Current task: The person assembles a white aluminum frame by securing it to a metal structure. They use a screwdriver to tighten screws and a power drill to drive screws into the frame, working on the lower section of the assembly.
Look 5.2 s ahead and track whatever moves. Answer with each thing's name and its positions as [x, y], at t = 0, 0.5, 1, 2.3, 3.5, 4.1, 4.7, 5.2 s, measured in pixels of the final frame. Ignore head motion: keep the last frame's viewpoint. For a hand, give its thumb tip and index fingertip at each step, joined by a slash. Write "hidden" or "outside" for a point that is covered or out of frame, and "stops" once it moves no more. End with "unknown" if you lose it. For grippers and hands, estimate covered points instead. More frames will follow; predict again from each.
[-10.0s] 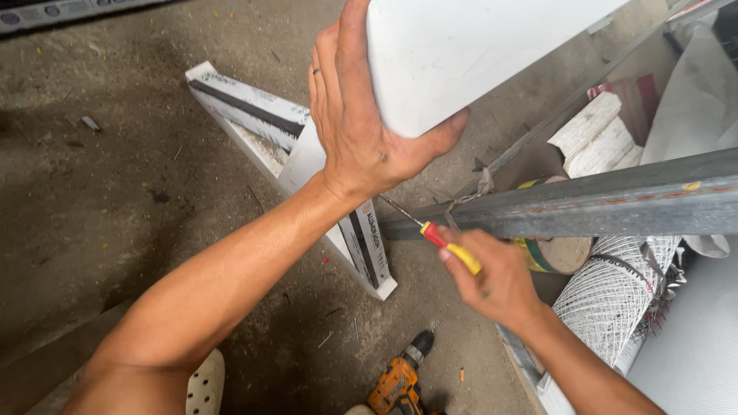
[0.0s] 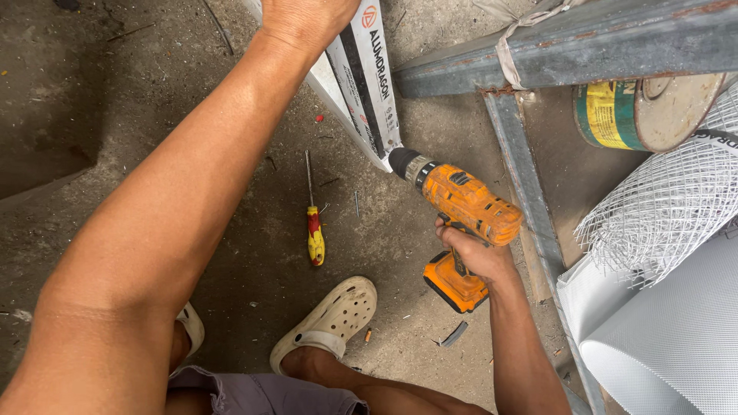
red and yellow screwdriver: [314, 221] [314, 221] [314, 221] [432, 239] [481, 243] [480, 235] [472, 219] [470, 211]
orange cordless drill: [464, 213] [487, 236] [418, 261] [412, 268] stops
long thin metal screws: hidden hidden hidden [349, 162] [404, 170] [404, 170] [399, 166] [403, 159]
right hand: [442, 230]/[441, 217] [460, 258]/[462, 233] [417, 283]/[435, 245] [437, 261]/[445, 241] [487, 270]/[490, 251] [489, 262]/[491, 241] [480, 234]/[487, 221] [498, 241]/[514, 223]

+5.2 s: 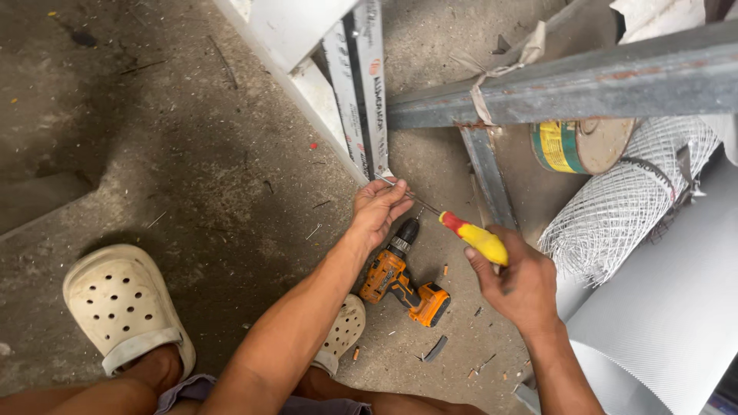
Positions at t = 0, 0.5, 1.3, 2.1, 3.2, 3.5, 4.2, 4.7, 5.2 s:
left hand: [401, 183]/[398, 181] [407, 182]/[402, 179] [408, 183]/[401, 177] [416, 190]/[398, 176] [417, 190]/[395, 178] [416, 189]/[398, 181] [423, 192]/[420, 194] [423, 191]/[419, 197] [419, 194]/[419, 189]
right hand: [477, 248]/[489, 232] [483, 238]/[490, 227] [472, 250]/[487, 227] [484, 243]/[496, 232] [489, 236]/[498, 233] [484, 239]/[492, 227] [466, 247]/[490, 218] [468, 252]/[485, 228] [476, 237]/[489, 229]

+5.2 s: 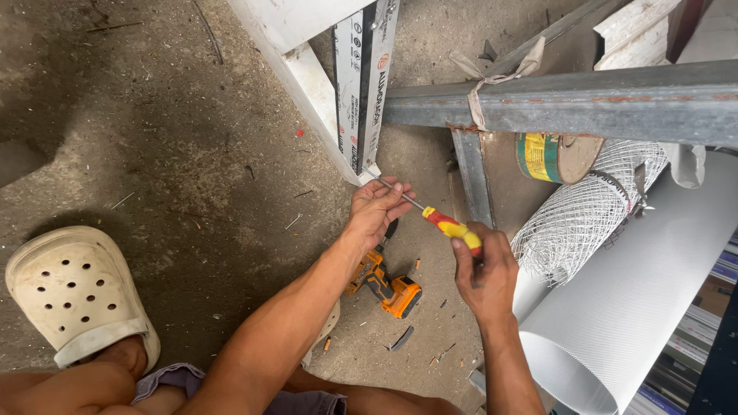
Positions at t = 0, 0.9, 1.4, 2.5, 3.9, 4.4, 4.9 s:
red and yellow screwdriver: [436, 217] [440, 224] [439, 216] [430, 213] [442, 203] [436, 204] [416, 204]
left hand: [399, 186]/[398, 180] [399, 186]/[393, 177] [395, 182]/[393, 171] [369, 168]/[383, 172] [385, 176]/[374, 167] [384, 177]/[370, 166] [384, 178]/[369, 170]
right hand: [457, 236]/[468, 229] [472, 237]/[466, 236] [459, 237]/[462, 222] [445, 239]/[443, 223] [456, 229]/[477, 210] [454, 222]/[467, 210] [556, 250]/[533, 244]

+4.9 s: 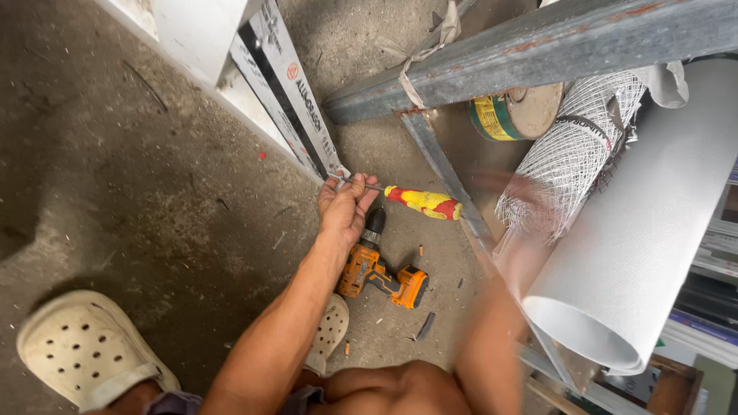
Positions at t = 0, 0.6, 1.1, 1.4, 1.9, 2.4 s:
right hand: [529, 209]/[508, 208] [409, 206]/[416, 195] [411, 212]/[401, 192] [405, 205]/[406, 190] [406, 203]/[404, 194] [404, 198]/[405, 192]

